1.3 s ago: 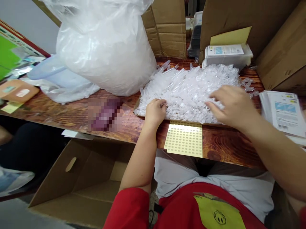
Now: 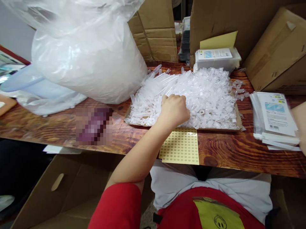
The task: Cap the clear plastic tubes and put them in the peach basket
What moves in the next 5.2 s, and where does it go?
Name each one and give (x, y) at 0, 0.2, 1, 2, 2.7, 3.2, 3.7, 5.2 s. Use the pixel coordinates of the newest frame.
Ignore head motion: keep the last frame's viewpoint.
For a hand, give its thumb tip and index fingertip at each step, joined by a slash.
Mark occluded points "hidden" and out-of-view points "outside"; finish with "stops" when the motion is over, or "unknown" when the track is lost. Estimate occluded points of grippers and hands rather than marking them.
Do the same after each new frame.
bunch of clear plastic tubes: hidden hidden (184, 106) (197, 95) (170, 92) (127, 80) (140, 77) (196, 118)
left hand: (182, 108)/(183, 107) (181, 110)/(183, 106) (183, 107)/(181, 105) (196, 102)/(192, 96) (170, 78)/(171, 82) (132, 72)/(133, 71) (148, 72)/(146, 66) (203, 112)/(200, 113)

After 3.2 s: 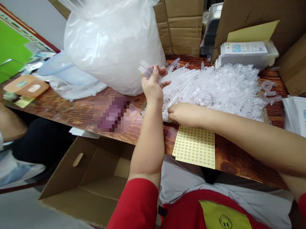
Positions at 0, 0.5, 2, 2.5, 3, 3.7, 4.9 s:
bunch of clear plastic tubes: (149, 71) (163, 69) (219, 118) (221, 109) (216, 118) hidden (211, 96)
left hand: (156, 63)/(156, 63) (173, 64)/(170, 58) (230, 114)/(225, 113) (231, 113)/(223, 106) (211, 111)/(216, 106) (221, 110)/(216, 115) (229, 103)/(210, 100)
right hand: (175, 117)/(174, 121) (176, 108)/(173, 111) (232, 104)/(233, 107) (233, 103)/(227, 100) (233, 118)/(233, 115) (240, 122)/(230, 130) (238, 108)/(243, 104)

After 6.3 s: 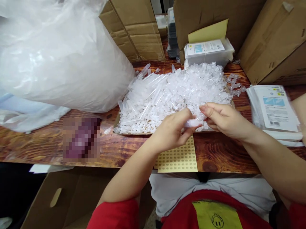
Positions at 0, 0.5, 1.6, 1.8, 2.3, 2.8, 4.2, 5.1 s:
bunch of clear plastic tubes: (195, 121) (180, 106) (185, 111) (189, 116) (194, 121) (195, 121) (197, 103) (288, 103)
small clear plastic cap: hidden hidden (222, 109) (226, 97) (202, 119) hidden hidden hidden
left hand: (197, 125)/(190, 125) (193, 109)/(179, 108) (202, 116)/(191, 112) (203, 121)/(193, 117) (197, 124)/(191, 122) (194, 124)/(191, 121) (201, 111)/(188, 112) (190, 113)/(187, 106)
right hand: (197, 107)/(209, 119) (219, 118)/(217, 119) (220, 112)/(215, 110) (218, 104)/(219, 99) (203, 120)/(198, 122) (197, 123)/(201, 123) (210, 100)/(207, 106) (303, 107)/(303, 101)

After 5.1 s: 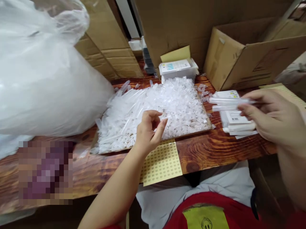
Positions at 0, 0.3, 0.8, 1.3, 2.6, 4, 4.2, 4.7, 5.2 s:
bunch of clear plastic tubes: (230, 104) (289, 111) (286, 111) hidden hidden hidden hidden hidden hidden
left hand: (166, 121)/(161, 116) (167, 119)/(165, 114) (172, 120)/(170, 115) (170, 119)/(169, 116) (168, 123)/(168, 126) (165, 128)/(159, 133) (154, 123)/(156, 128) (160, 128)/(155, 134) (152, 120)/(152, 128)
right hand: (238, 105)/(239, 101) (290, 114)/(293, 107) (288, 110)/(301, 100) (201, 97)/(205, 96) (157, 74)/(157, 76) (114, 98)/(114, 94) (115, 98)/(113, 92) unknown

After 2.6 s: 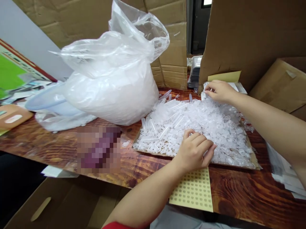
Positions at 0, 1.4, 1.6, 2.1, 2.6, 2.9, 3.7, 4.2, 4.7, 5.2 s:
left hand: (214, 147)/(211, 149) (208, 150)/(201, 152) (203, 142)/(201, 148) (204, 149)/(199, 154) (200, 139)/(197, 146) (188, 129)/(189, 125) (187, 127)/(179, 115) stops
right hand: (205, 92)/(204, 93) (158, 102)/(157, 99) (158, 102)/(157, 97) unknown

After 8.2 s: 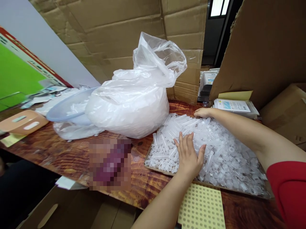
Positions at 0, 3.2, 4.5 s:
left hand: (200, 146)/(193, 134) (208, 109)/(208, 111) (210, 121)/(212, 120)
right hand: (190, 118)/(194, 119) (241, 96)/(244, 103) (242, 94)/(243, 95)

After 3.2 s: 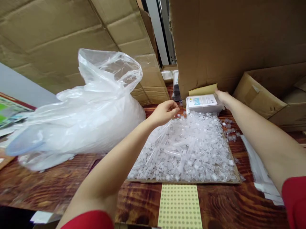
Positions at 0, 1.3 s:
left hand: (177, 110)/(177, 112) (186, 120)/(188, 119)
right hand: (210, 90)/(215, 96) (207, 90)/(210, 89)

